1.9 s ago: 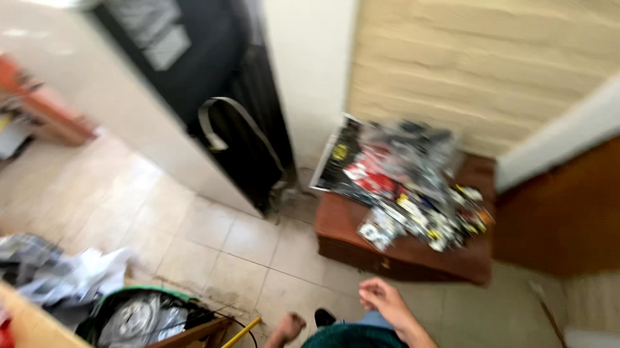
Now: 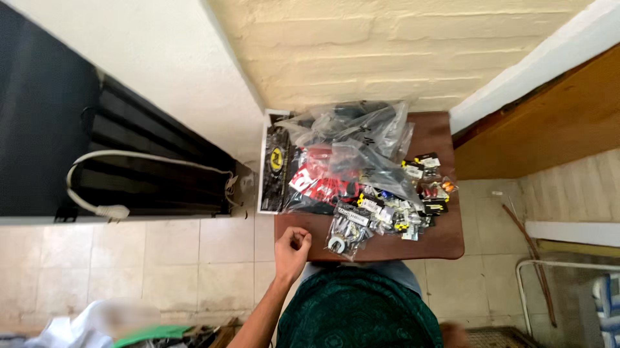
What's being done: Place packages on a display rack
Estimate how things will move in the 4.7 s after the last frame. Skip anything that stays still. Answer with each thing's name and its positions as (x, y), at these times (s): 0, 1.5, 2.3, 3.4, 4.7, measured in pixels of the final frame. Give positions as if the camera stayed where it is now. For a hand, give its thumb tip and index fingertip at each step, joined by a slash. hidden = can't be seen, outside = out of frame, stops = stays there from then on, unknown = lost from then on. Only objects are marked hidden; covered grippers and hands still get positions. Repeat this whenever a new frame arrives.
TOWO packet with white ring part: (347, 233) (347, 233) (347, 233) (347, 233) (356, 221)
clear bag with dark parts: (373, 169) (378, 147) (378, 145) (378, 145) (356, 142)
clear bag with long black part: (315, 128) (315, 128) (290, 163) (340, 110) (337, 114)
left hand: (307, 235)/(307, 237) (387, 193)/(363, 178) (297, 185)/(273, 184) (328, 125)/(322, 102) (361, 217)/(352, 200)
right hand: (444, 323)/(441, 324) (413, 164)/(414, 159) (457, 170)/(460, 158) (465, 186)/(466, 180) (373, 142)/(371, 132)

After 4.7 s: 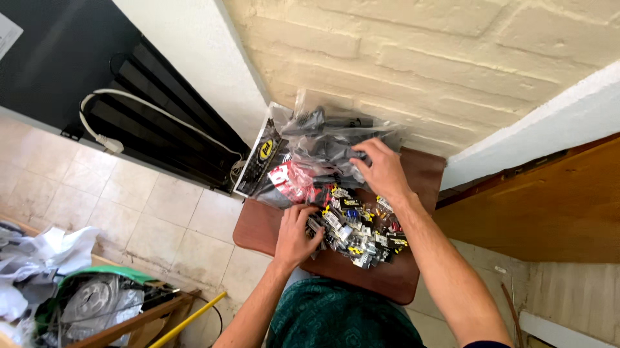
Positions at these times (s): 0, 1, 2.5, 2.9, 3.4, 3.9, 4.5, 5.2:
TOWO packet with white ring part: (314, 232) (312, 235) (260, 242) (244, 224) (316, 173) (341, 184) (376, 174) (377, 162)
left hand: (320, 230)/(316, 211) (318, 252)/(293, 212) (301, 206)/(299, 213) (284, 191)/(286, 199) (300, 206)/(304, 177) (316, 215)/(317, 194) (345, 214)/(343, 193) (343, 205)/(341, 187)
right hand: (353, 162)/(354, 151) (407, 247)/(407, 235) (304, 220)/(309, 216) (302, 212)/(310, 212) (334, 219)/(336, 215) (358, 231)/(360, 227) (388, 223)/(389, 219) (389, 210)/(387, 208)

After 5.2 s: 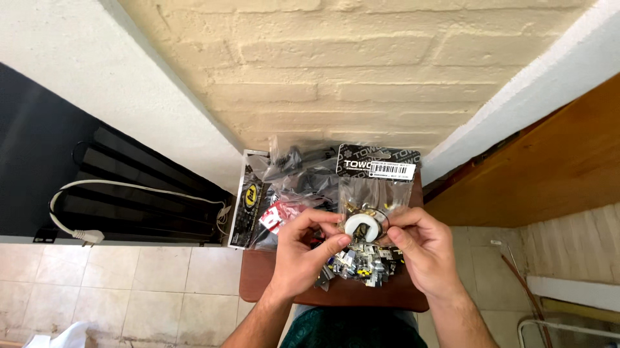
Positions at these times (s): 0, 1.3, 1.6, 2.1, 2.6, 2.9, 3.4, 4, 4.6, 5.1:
TOWO packet with white ring part: (373, 197) (368, 230) (405, 236) (402, 256) (377, 268) (343, 295) (227, 326) outside outside outside
left hand: (349, 238)/(341, 221) (352, 243)/(343, 230) (389, 249)/(384, 254) (393, 277)/(387, 273) (371, 290)/(372, 298) (329, 321)/(329, 326) outside outside outside outside
right hand: (391, 231)/(389, 228) (393, 242)/(394, 243) (425, 240)/(427, 241) (428, 248)/(431, 249) (398, 277)/(406, 254) (349, 321)/(359, 291) outside/(289, 338) outside outside outside

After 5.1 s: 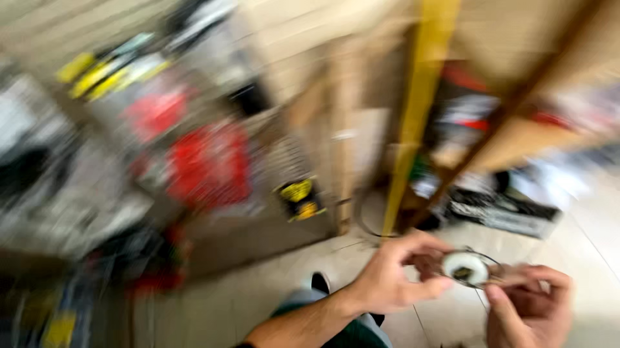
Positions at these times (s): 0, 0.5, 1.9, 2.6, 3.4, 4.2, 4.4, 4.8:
TOWO packet with white ring part: (481, 242) (310, 240) (239, 258) (219, 244) (240, 205) (235, 202) (231, 205) (221, 207)
left hand: (449, 284)/(451, 254) (288, 266)/(293, 248) (241, 273)/(240, 267) (231, 267)/(229, 264) (234, 218)/(239, 217) (226, 212)/(230, 211) (223, 213)/(228, 213) (220, 218)/(222, 218)
right hand: (490, 288)/(528, 276) (331, 265)/(335, 252) (256, 268)/(257, 267) (237, 239)/(236, 241) (254, 196)/(256, 198) (252, 196)/(251, 201) (249, 200)/(246, 204) (232, 202)/(228, 207)

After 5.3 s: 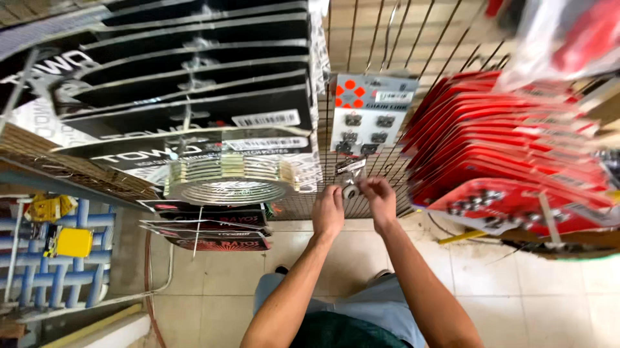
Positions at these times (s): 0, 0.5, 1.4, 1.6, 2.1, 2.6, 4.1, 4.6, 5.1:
left hand: (339, 189)/(339, 188) (335, 192)/(324, 185) (366, 272)/(353, 271) (378, 342)/(368, 338) outside outside outside outside outside
right hand: (360, 182)/(363, 182) (373, 194)/(375, 189) (405, 323)/(403, 325) outside outside outside outside outside outside

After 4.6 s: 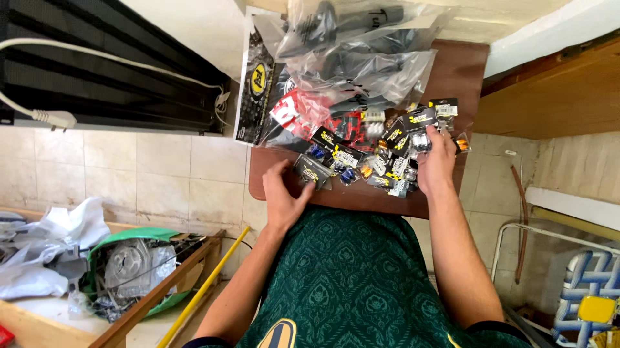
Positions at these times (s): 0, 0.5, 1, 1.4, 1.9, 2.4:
small clear packet with black header and metal bits: (312, 172) (301, 172) (298, 186) (292, 185) (318, 173) (290, 183)
left hand: (312, 186)/(286, 159) (307, 189)/(283, 152) (299, 215)/(281, 159) (263, 217)/(232, 144) (300, 202)/(271, 148) (270, 197)/(240, 147)
right hand: (431, 129)/(440, 128) (412, 132)/(417, 130) (303, 223)/(308, 150) (326, 205)/(320, 177) (312, 203)/(333, 180) (273, 218)/(285, 198)

